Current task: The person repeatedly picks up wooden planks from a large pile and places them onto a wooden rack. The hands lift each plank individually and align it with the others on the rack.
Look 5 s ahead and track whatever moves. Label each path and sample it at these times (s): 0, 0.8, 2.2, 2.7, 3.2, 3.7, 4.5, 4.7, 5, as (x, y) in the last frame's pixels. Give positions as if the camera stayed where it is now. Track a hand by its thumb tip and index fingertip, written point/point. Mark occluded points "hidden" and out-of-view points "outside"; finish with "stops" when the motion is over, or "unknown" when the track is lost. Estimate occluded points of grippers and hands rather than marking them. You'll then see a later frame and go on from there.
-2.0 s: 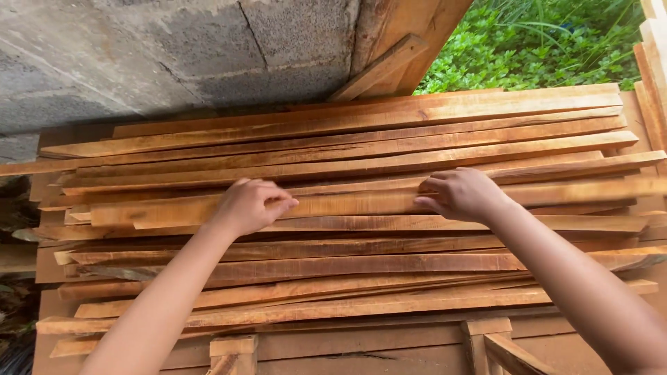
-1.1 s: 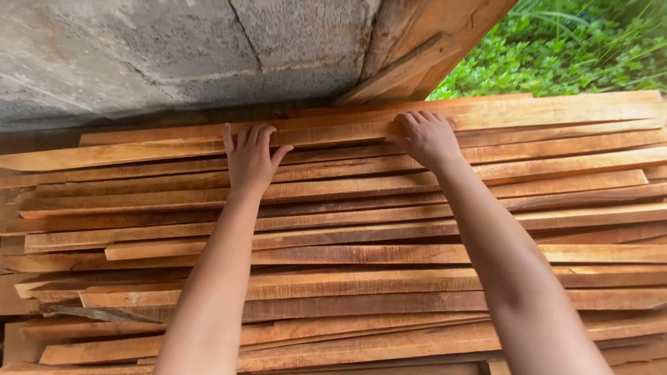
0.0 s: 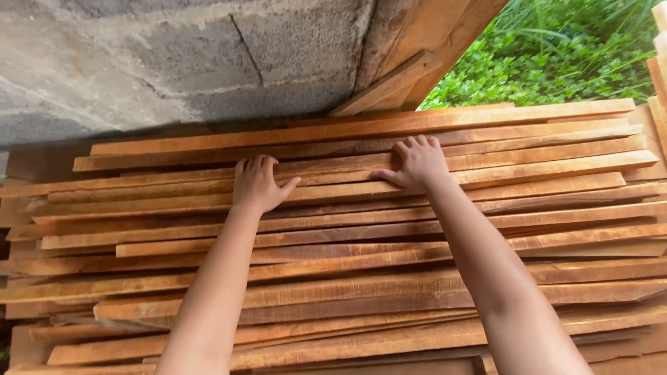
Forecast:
extra-long light wooden plank: (328, 165) (341, 202) outside outside outside outside outside outside outside
left hand: (296, 178)/(274, 166) (284, 224)/(268, 200) outside outside outside outside outside outside outside
right hand: (374, 172)/(397, 151) (414, 220)/(428, 195) outside outside outside outside outside outside outside

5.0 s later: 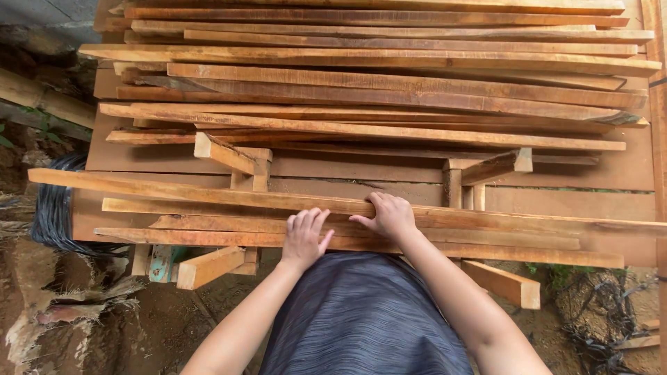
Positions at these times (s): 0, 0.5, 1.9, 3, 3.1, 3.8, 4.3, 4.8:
extra-long light wooden plank: (356, 207) (354, 245) (339, 245) (344, 249) (345, 250) (342, 249) stops
left hand: (331, 231)/(327, 209) (315, 253)/(314, 235) (316, 253)/(316, 234) (331, 259)/(333, 240) (333, 261)/(334, 242) (339, 260)/(332, 246) (326, 151)/(320, 125) (300, 134)/(302, 118)
right hand: (357, 219)/(371, 201) (361, 255)/(364, 238) (364, 257)/(362, 237) (337, 232)/(362, 222) (338, 234)/(362, 222) (338, 232)/(361, 222) (394, 149)/(404, 120) (405, 136)/(418, 122)

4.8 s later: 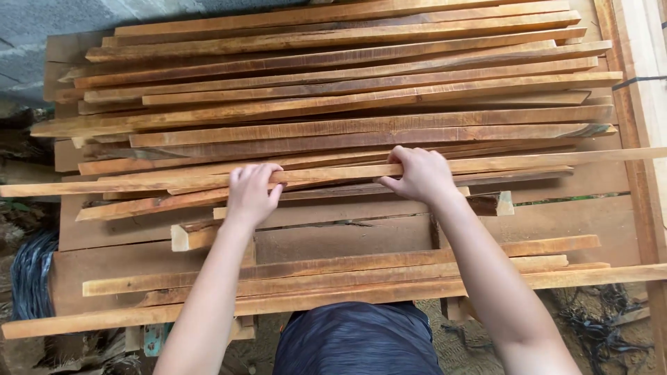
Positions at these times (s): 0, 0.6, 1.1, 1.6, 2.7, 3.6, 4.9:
wooden plank with dark bark edge: (339, 173) (335, 277) (328, 285) (326, 283) (330, 282) (339, 281) (338, 285)
left hand: (279, 188)/(279, 172) (282, 290)/(281, 276) (296, 293)/(287, 276) (297, 295)/(289, 273) (301, 301)/(289, 274) (326, 302)/(325, 269) (336, 274)/(319, 257)
right hand: (385, 181)/(395, 164) (362, 278)/(372, 262) (361, 281)/(367, 270) (358, 284)/(364, 268) (351, 286)/(355, 271) (326, 271)/(349, 260) (348, 288)/(349, 271)

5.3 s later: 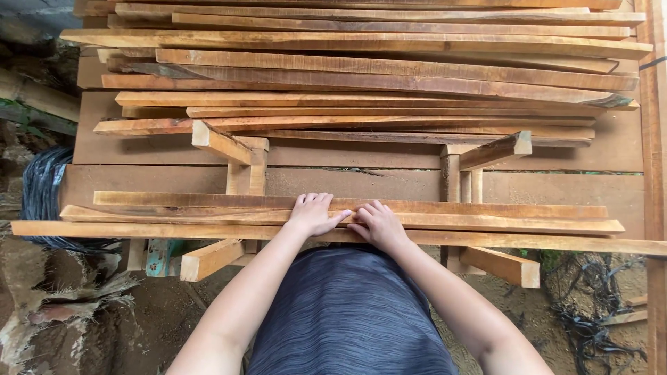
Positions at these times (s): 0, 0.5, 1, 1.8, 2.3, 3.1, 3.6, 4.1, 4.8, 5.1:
golden wooden plank with pointed tip: (357, 42) (357, 42) (357, 42) (357, 42) (364, 42) (361, 153) (341, 197) (342, 203) (346, 203) (349, 203)
left hand: (347, 209)/(330, 196) (346, 221)/(329, 198) (334, 243)/(336, 208) (355, 209)/(340, 204) (317, 59)/(306, 36) (294, 153)/(270, 159) (310, 207)/(295, 192) (308, 220)/(298, 195) (322, 219)/(315, 197) (321, 221)/(312, 199)
right hand: (351, 225)/(359, 218) (350, 215)/(353, 206) (342, 200)/(366, 203) (351, 194)/(360, 199) (413, 59)/(425, 34) (416, 160)/(425, 150) (386, 211)/(398, 195) (384, 212)/(388, 199) (377, 209)/(386, 196) (377, 213)/(387, 202)

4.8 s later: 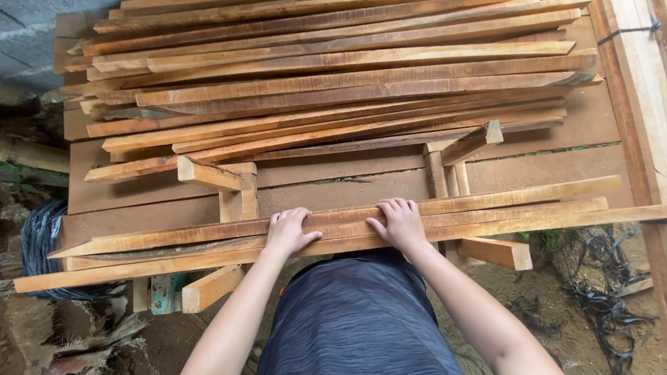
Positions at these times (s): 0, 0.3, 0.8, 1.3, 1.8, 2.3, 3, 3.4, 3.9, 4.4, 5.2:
curved orange-brown wooden plank: (333, 21) (333, 21) (333, 21) (333, 21) (333, 21) (333, 21) (333, 21) (333, 21) (330, 21) (328, 37) (328, 69)
slim tan wooden plank: (347, 36) (347, 36) (347, 36) (347, 36) (347, 36) (347, 36) (347, 36) (347, 36) (342, 42) (340, 50) (341, 88)
shorter reddish wooden plank: (367, 46) (367, 46) (367, 46) (367, 46) (367, 46) (367, 46) (367, 46) (367, 46) (366, 47) (363, 53) (366, 92)
left hand: (320, 236)/(310, 215) (319, 238)/(308, 218) (318, 238)/(311, 213) (325, 259)/(311, 212) (321, 260)/(314, 213) (320, 261)/(313, 216) (334, 193)/(324, 190) (305, 70)/(290, 42) (290, 63)/(280, 25) (286, 71)/(279, 43) (279, 109)/(272, 69)
right hand: (370, 219)/(377, 206) (371, 223)/(380, 211) (363, 223)/(376, 211) (360, 225)/(366, 210) (341, 227)/(364, 219) (339, 231)/(363, 220) (345, 182)/(350, 180) (366, 61)/(372, 19) (372, 52)/(361, 9) (372, 57)/(368, 24) (382, 97)/(376, 60)

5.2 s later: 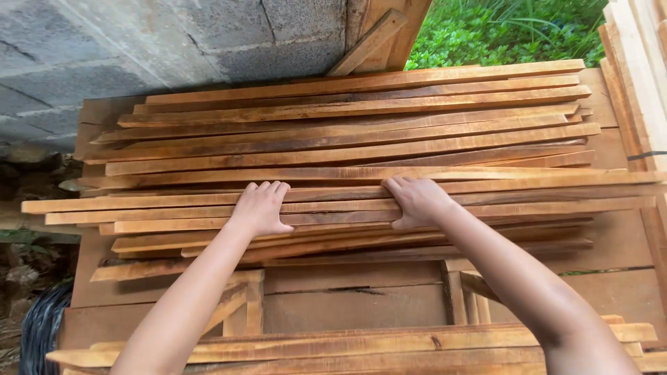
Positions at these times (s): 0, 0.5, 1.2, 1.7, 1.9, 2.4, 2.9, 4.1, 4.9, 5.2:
curved orange-brown wooden plank: (342, 194) (340, 277) (352, 360) outside (356, 374) (356, 372) outside outside outside outside
slim tan wooden plank: (354, 205) (350, 283) stops
shorter reddish wooden plank: (380, 217) (371, 280) stops
left hand: (290, 231)/(285, 190) (290, 285)/(259, 287) (311, 373)/(303, 352) outside/(302, 369) outside/(303, 366) outside/(303, 372) outside/(309, 371) outside/(307, 372) outside/(318, 372) outside/(344, 368)
right hand: (397, 227)/(392, 188) (380, 287)/(401, 268) (385, 370)/(392, 350) outside/(392, 368) outside/(394, 367) outside/(400, 371) outside/(385, 372) outside/(388, 374) outside/(378, 374) (362, 370)/(370, 352)

